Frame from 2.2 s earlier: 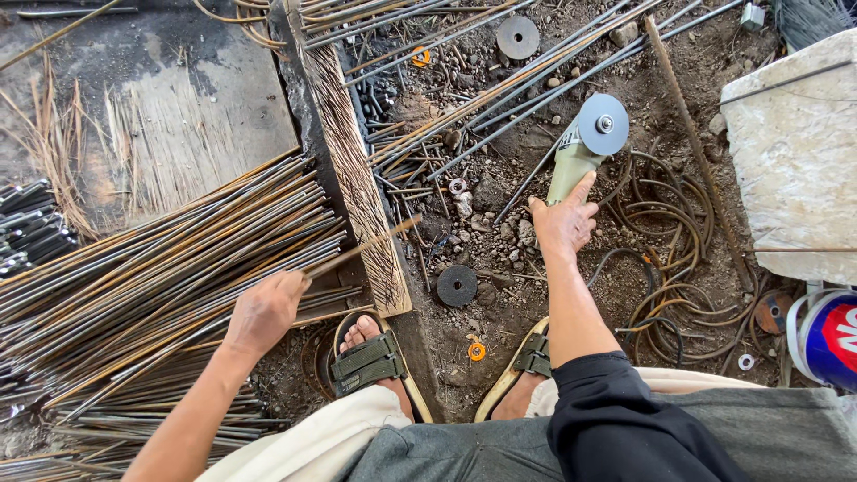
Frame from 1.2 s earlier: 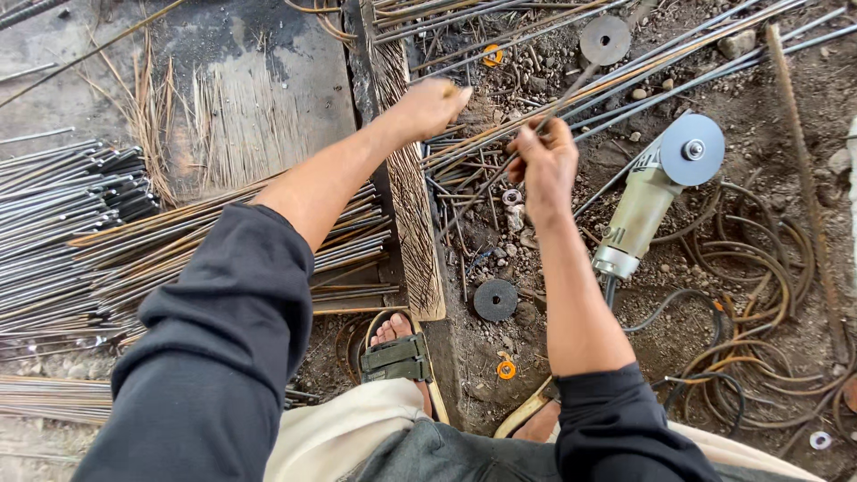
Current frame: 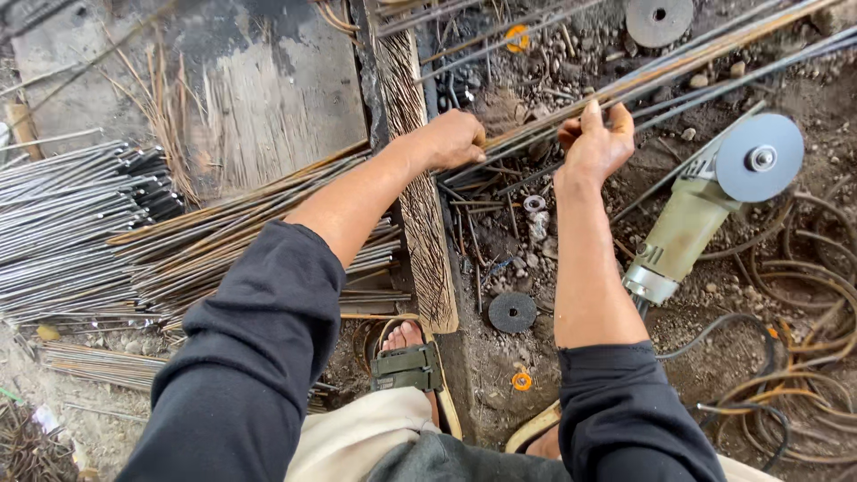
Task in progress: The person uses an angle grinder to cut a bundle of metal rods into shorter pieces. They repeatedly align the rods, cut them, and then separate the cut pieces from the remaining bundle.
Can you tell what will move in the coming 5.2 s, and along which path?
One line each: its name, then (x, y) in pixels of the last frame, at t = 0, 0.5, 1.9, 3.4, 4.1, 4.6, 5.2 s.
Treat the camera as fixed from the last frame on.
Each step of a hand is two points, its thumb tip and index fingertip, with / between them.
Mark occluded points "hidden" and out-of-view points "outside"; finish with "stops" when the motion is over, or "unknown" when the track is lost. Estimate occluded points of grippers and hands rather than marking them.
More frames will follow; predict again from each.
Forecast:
angle grinder: (702, 209) (702, 209) (702, 209) (711, 193) (709, 197) (703, 206) (701, 203)
small bundle of rusty metal rods: (643, 80) (627, 85) (527, 147) (500, 155) (504, 156) (509, 161) (496, 169)
left hand: (486, 162)/(485, 161) (494, 152)/(480, 163) (326, 243)/(314, 253) (364, 219)/(350, 219) (369, 214)/(349, 213) stops
right hand: (595, 105)/(607, 100) (584, 101)/(585, 106) (514, 128)/(501, 144) (666, 208)/(748, 212) (639, 223)/(737, 227) (628, 257)/(733, 235) (643, 232)/(708, 201)

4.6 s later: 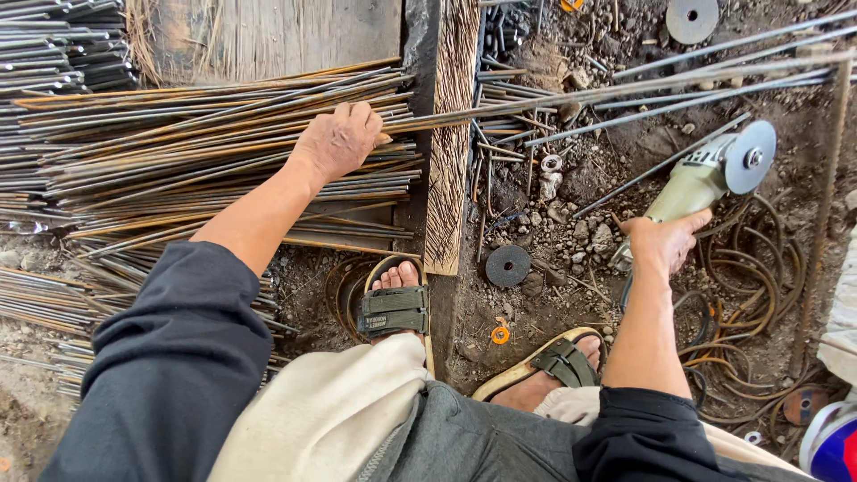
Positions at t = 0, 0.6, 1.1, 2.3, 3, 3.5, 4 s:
angle grinder: (694, 187) (731, 164) (704, 117) (546, 130) (463, 146) (460, 147) (460, 153)
small bundle of rusty metal rods: (569, 98) (554, 103) (558, 104) (494, 111) (548, 110) stops
left hand: (388, 136)/(367, 126) (389, 133)/(365, 122) (388, 138)/(363, 119) (481, 238)/(481, 258) (361, 135)/(358, 112) (354, 133)/(358, 115) (350, 132)/(359, 115)
right hand: (622, 224)/(713, 214) (697, 173)/(729, 167) (640, 165)/(675, 118) (485, 179)/(548, 134) (434, 211)/(474, 157) stops

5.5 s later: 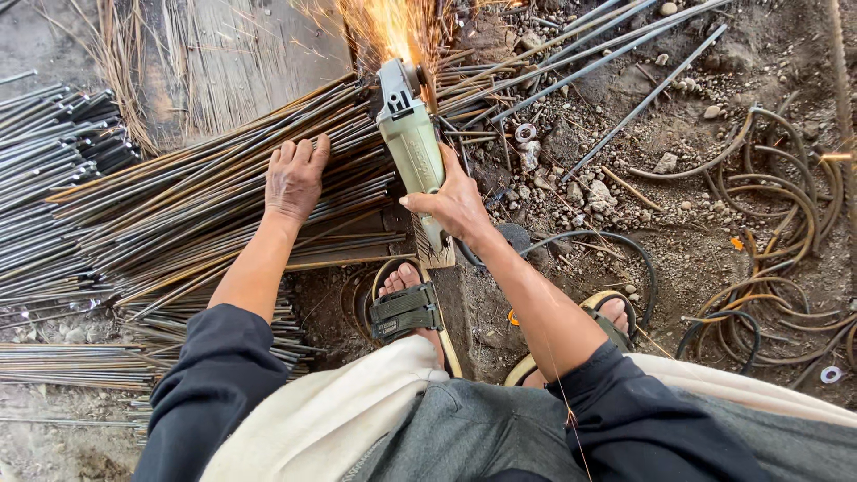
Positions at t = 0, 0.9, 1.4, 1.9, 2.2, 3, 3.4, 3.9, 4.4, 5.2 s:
right hand: (404, 201)/(437, 144) (399, 207)/(434, 150) (400, 207)/(434, 151) (397, 209)/(436, 153) (396, 213)/(437, 155) (393, 211)/(435, 153) (390, 212)/(434, 154) (396, 214)/(438, 156) stops

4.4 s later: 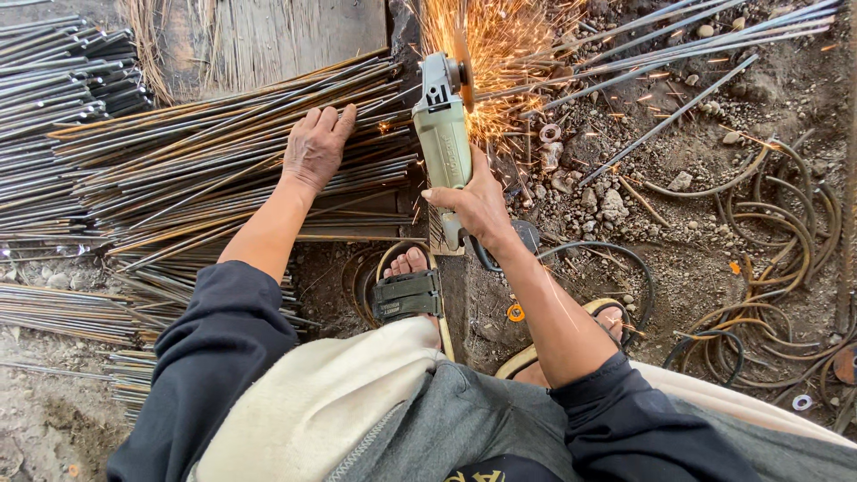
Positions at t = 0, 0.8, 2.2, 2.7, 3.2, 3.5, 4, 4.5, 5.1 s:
angle grinder: (443, 138) (446, 141) (664, 109) (721, 144) (714, 139) (718, 141) (723, 139) (715, 138) (704, 149)
small bundle of rusty metal rods: (536, 84) (536, 88) (642, 52) stops
left hand: (343, 124)/(350, 109) (344, 123)/(351, 109) (420, 171)/(413, 158) (421, 132)/(407, 104) (408, 115)/(403, 119) (353, 114)/(337, 94) (315, 115)/(326, 103) (315, 142)/(300, 142) (313, 154)/(292, 144)
right hand: (422, 194)/(467, 144) (424, 200)/(467, 149) (600, 164)/(672, 143) (652, 177)/(745, 162) (648, 167)/(742, 157) (647, 168)/(740, 160) (655, 157)/(741, 160) (649, 161)/(734, 166) (570, 38)/(565, 69)

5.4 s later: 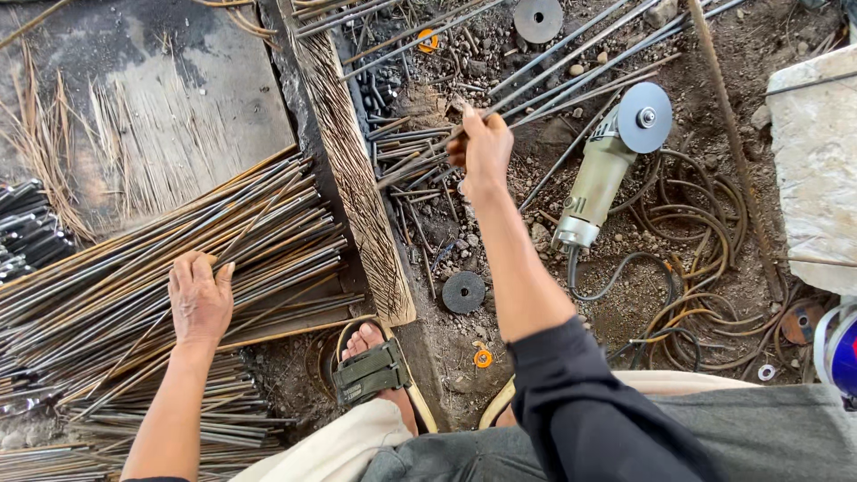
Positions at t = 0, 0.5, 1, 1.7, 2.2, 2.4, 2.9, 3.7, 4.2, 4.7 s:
short metal rod: (201, 274) (147, 200) (73, 181) (168, 198) (341, 201) (343, 209) (349, 232) (203, 31) (255, 97) (242, 78)
small bundle of rusty metal rods: (549, 78) (549, 78) (549, 78) (487, 121) (360, 170) (363, 178) (364, 201) (270, 1) (303, 50) (273, 38)
thin dark metal rod: (502, 107) (462, 139) (457, 45) hidden hidden hidden hidden hidden hidden hidden
left hand: (233, 265)/(213, 261) (147, 223)/(148, 231) (120, 248)/(118, 239) (176, 227)/(194, 225) (337, 179)/(349, 183) (338, 179)/(351, 183) (340, 170)/(350, 172) (250, 101)/(295, 90) (321, 199)/(334, 170) (315, 173)/(323, 149)
right hand: (467, 112)/(464, 118) (445, 154)/(439, 153) (422, 51)/(418, 62) (463, 132)/(437, 146) (348, 212)/(348, 225) (350, 216)/(349, 225) (348, 220)/(347, 226) (303, 173)/(278, 178) (323, 226)/(303, 207) (331, 207)/(314, 188)

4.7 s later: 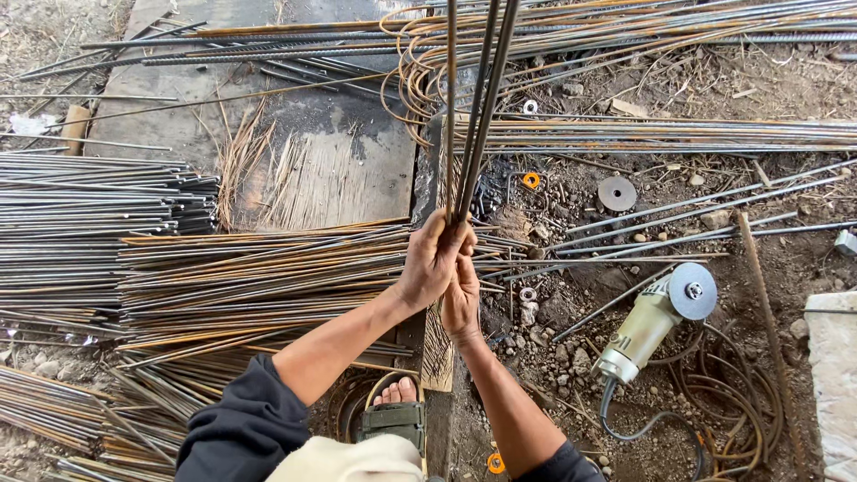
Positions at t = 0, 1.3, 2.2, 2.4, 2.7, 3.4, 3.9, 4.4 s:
short metal rod: (450, 161) (340, 220) (311, 241) (269, 274) (271, 287) (302, 290) (318, 248) (328, 220)
small bundle of rusty metal rods: (474, 147) (654, 234) (608, 202) stops
bundle of long steel rods: (663, 145) (663, 145) (663, 145) (546, 107) (542, 113) (564, 132) (677, 184) (578, 199)
left hand: (463, 227)/(473, 215) (349, 232)/(360, 240) (318, 277)/(330, 282) (280, 315)/(289, 314) (279, 327)/(288, 324) (303, 325)/(312, 329) (306, 305)/(314, 308) (327, 246)/(327, 252)
right hand: (449, 257)/(440, 242) (606, 266)/(629, 255) (564, 151)/(547, 161) (562, 139)/(552, 148) (557, 146)/(551, 153) (584, 167)/(570, 167) (625, 234)/(594, 239) (441, 241)/(437, 249)

